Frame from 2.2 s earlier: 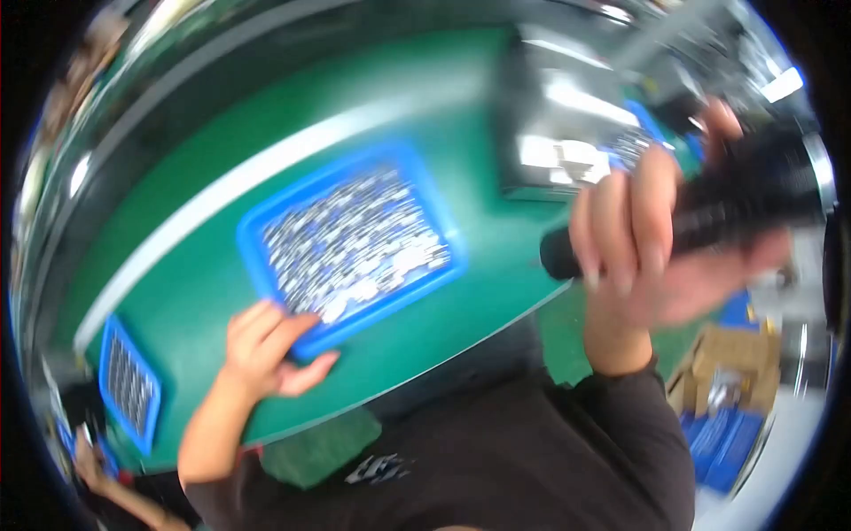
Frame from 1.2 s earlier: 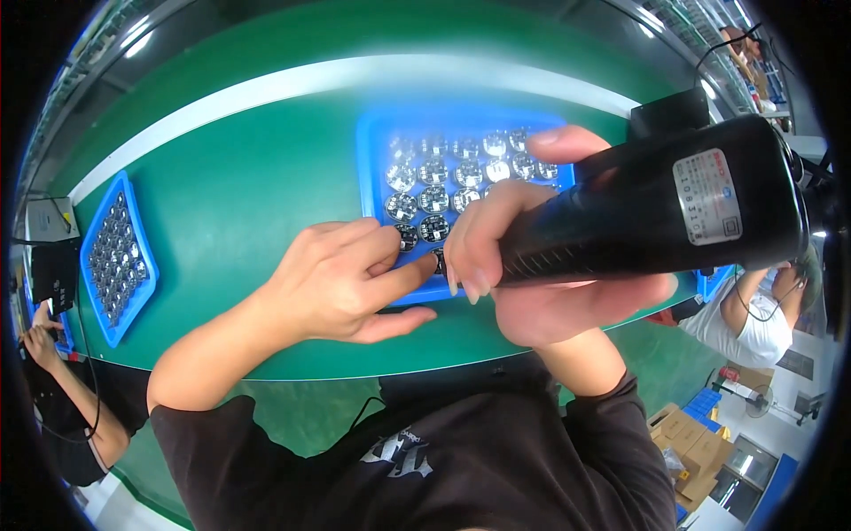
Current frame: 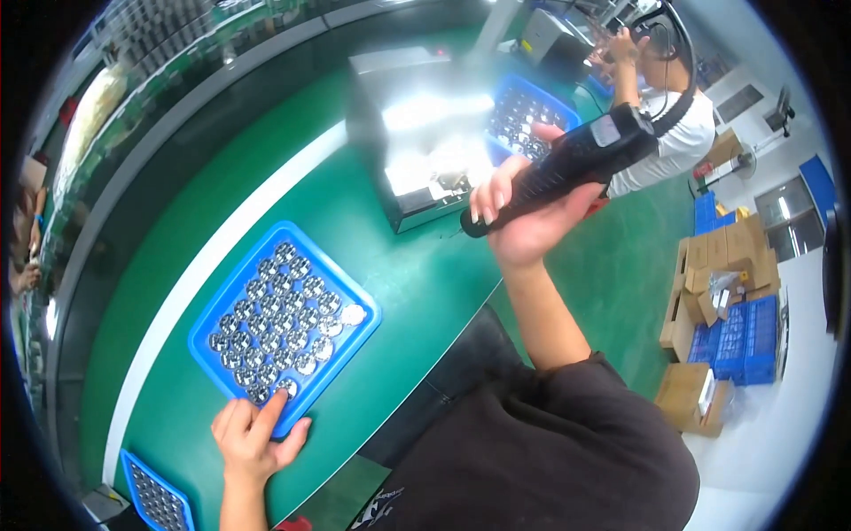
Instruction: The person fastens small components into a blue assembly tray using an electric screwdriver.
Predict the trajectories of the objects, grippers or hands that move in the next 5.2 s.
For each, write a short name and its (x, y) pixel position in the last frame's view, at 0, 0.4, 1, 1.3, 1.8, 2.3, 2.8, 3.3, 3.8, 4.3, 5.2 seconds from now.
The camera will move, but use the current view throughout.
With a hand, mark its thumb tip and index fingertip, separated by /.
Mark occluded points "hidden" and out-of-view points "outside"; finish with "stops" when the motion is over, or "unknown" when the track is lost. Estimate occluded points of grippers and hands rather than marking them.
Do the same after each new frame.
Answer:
black electric screwdriver: (565, 166) (542, 166) (613, 96) (631, 126) (542, 78) (570, 84) (563, 91) (547, 91) (519, 75) (481, 50) (486, 70)
right hand: (611, 193)/(530, 118) (585, 193)/(505, 122) (700, 177)/(626, 29) (725, 166)/(612, 42) (604, 82)/(497, 42) (644, 98)/(520, 30) (630, 111)/(510, 44) (612, 111)/(491, 52) (558, 83)/(472, 68) (532, 70)/(430, 76) (542, 103)/(441, 74)

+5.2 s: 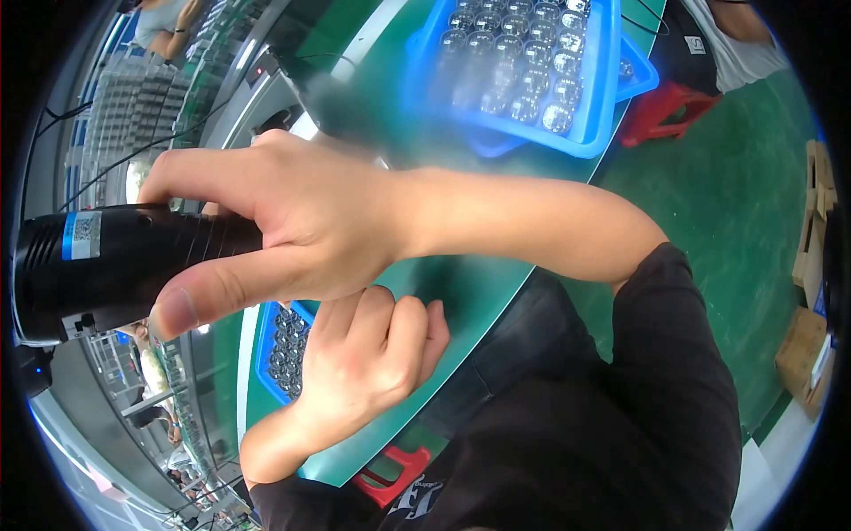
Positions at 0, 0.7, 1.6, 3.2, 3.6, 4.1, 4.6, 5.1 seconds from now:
left hand: (421, 308)/(400, 329) (433, 292)/(405, 314) (422, 306)/(389, 334) (447, 330)/(390, 320) (458, 334)/(384, 337) (477, 357)/(393, 364) (386, 381)/(328, 418) (428, 322)/(403, 333)
right hand: (179, 359)/(184, 234) (175, 368)/(178, 242) (180, 356)/(185, 235) (184, 344)/(190, 226) (184, 348)/(189, 229) (189, 346)/(198, 229) (179, 355)/(187, 232) (119, 358)/(163, 213)

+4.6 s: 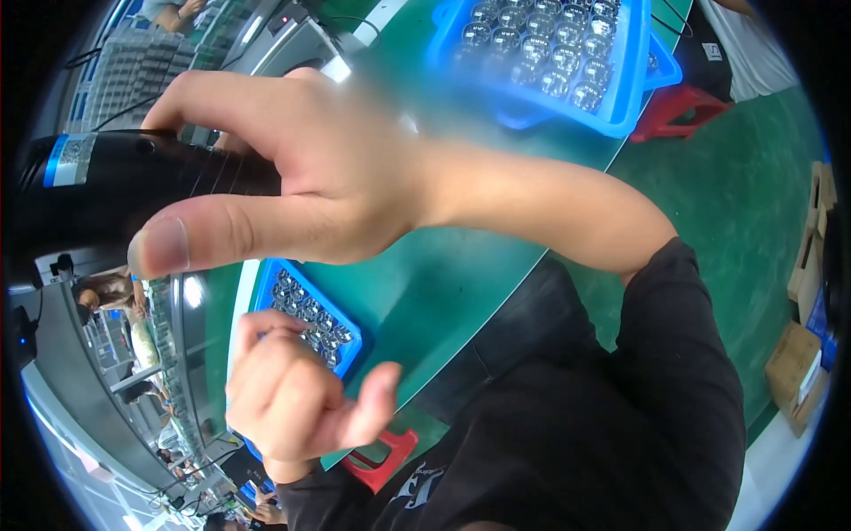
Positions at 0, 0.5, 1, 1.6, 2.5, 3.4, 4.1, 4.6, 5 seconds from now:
black electric screwdriver: (153, 183) (156, 197) (160, 213) (125, 223) (94, 257) (118, 221) (175, 51) (84, 226) (116, 288)
left hand: (393, 359)/(326, 399) (437, 298)/(411, 308) (444, 284)/(389, 230) (448, 275)/(405, 230) (452, 272)/(414, 223) (445, 269)/(394, 219) (441, 266)/(394, 211) (437, 265)/(394, 215) (442, 265)/(400, 220)
right hand: (159, 313)/(184, 178) (82, 311)/(159, 151) (141, 343)/(170, 185) (135, 312)/(143, 150) (138, 345)/(123, 220) (109, 288)/(152, 205) unknown

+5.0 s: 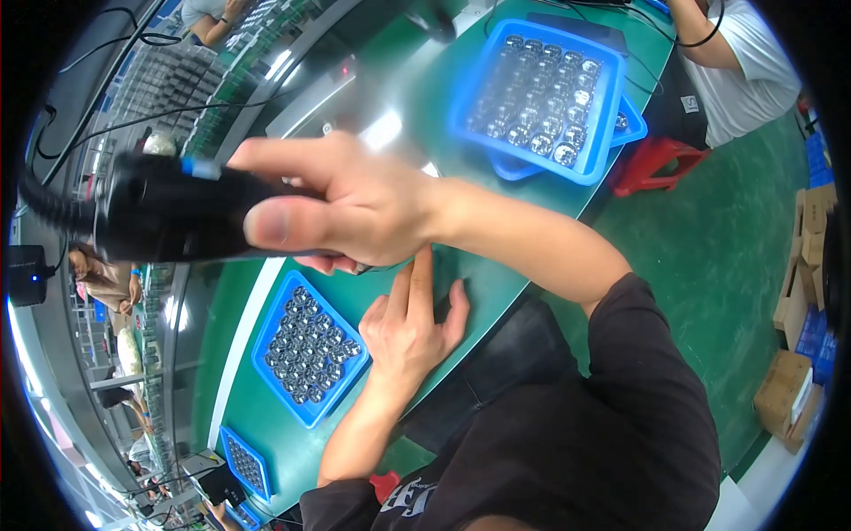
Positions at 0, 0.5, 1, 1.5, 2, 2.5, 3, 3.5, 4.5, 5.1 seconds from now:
black electric screwdriver: (226, 212) (266, 147) (271, 128) (247, 241) (253, 191) (287, 194) (279, 189) (271, 162) (279, 155) (363, 53)
left hand: (451, 284)/(422, 242) (447, 283)/(422, 232) (443, 283)/(420, 233) (447, 282)/(423, 235) (395, 285)/(376, 295) (420, 316)/(411, 321) (445, 329)/(439, 309) (461, 325)/(459, 316) (326, 289)/(323, 279) (472, 313)/(407, 263)
right hand: (241, 221)/(229, 204) (308, 142)/(304, 194) (333, 161)/(266, 142) (310, 286)/(245, 195) (282, 235)/(255, 181) (304, 255)/(263, 211) (307, 265)/(265, 201) (288, 220)/(269, 178) (296, 215)/(267, 169) outside

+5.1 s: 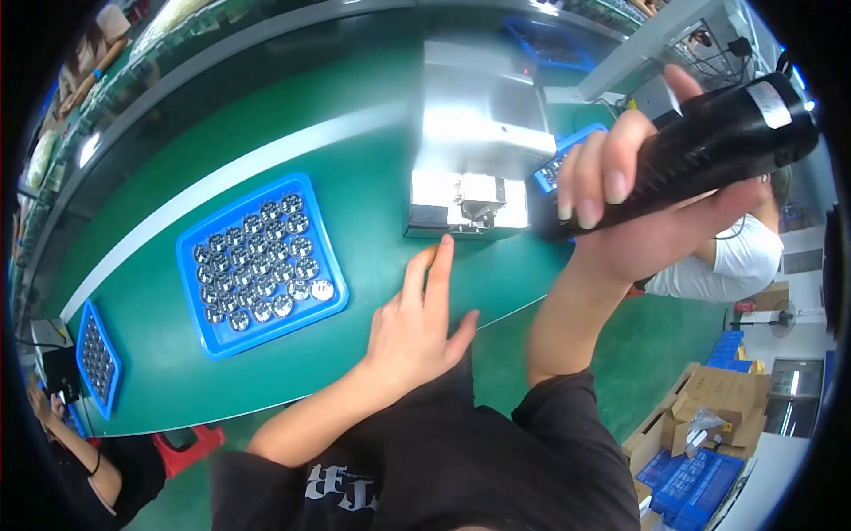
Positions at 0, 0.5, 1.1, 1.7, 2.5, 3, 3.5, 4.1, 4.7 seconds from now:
black electric screwdriver: (678, 159) (638, 141) (603, 115) (677, 235) (603, 131) (591, 96) (586, 91) (585, 83) (616, 117)
left hand: (462, 311)/(448, 240) (454, 332)/(455, 307) (452, 330)/(453, 311) (449, 312)/(451, 285) (473, 166)/(475, 155) (410, 267)/(413, 251) (432, 276)/(426, 215) (442, 267)/(441, 204) (450, 267)/(450, 206)
right hand: (763, 218)/(668, 43) (681, 177)/(588, 57) (636, 143)/(565, 49) (743, 306)/(676, 109) (669, 115)/(604, 52) (601, 87)/(566, 65) (608, 97)/(578, 61) (574, 120)/(532, 67) (604, 179)/(558, 69)

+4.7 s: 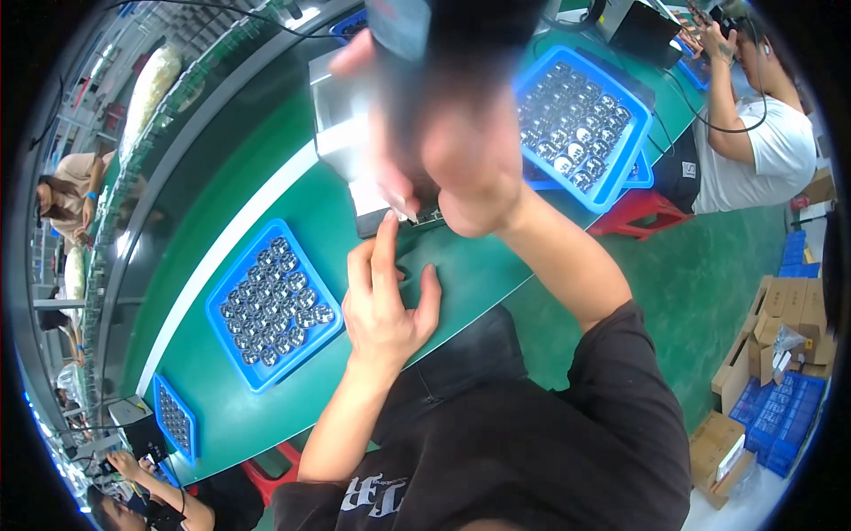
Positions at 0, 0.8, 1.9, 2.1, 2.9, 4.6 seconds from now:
black electric screwdriver: (425, 60) (379, 100) (419, 149) (336, 192) (319, 218) (417, 206)
left hand: (424, 267)/(388, 214) (377, 243)/(374, 230) (405, 284)/(406, 275) (393, 291)/(390, 280) (387, 294)/(380, 286) (381, 329)/(370, 307)
right hand: (402, 180)/(333, 54) (373, 132)/(292, 99) (412, 300)/(316, 98) (342, 353)/(277, 124) (297, 365)/(267, 127) (523, 314)/(328, 85)

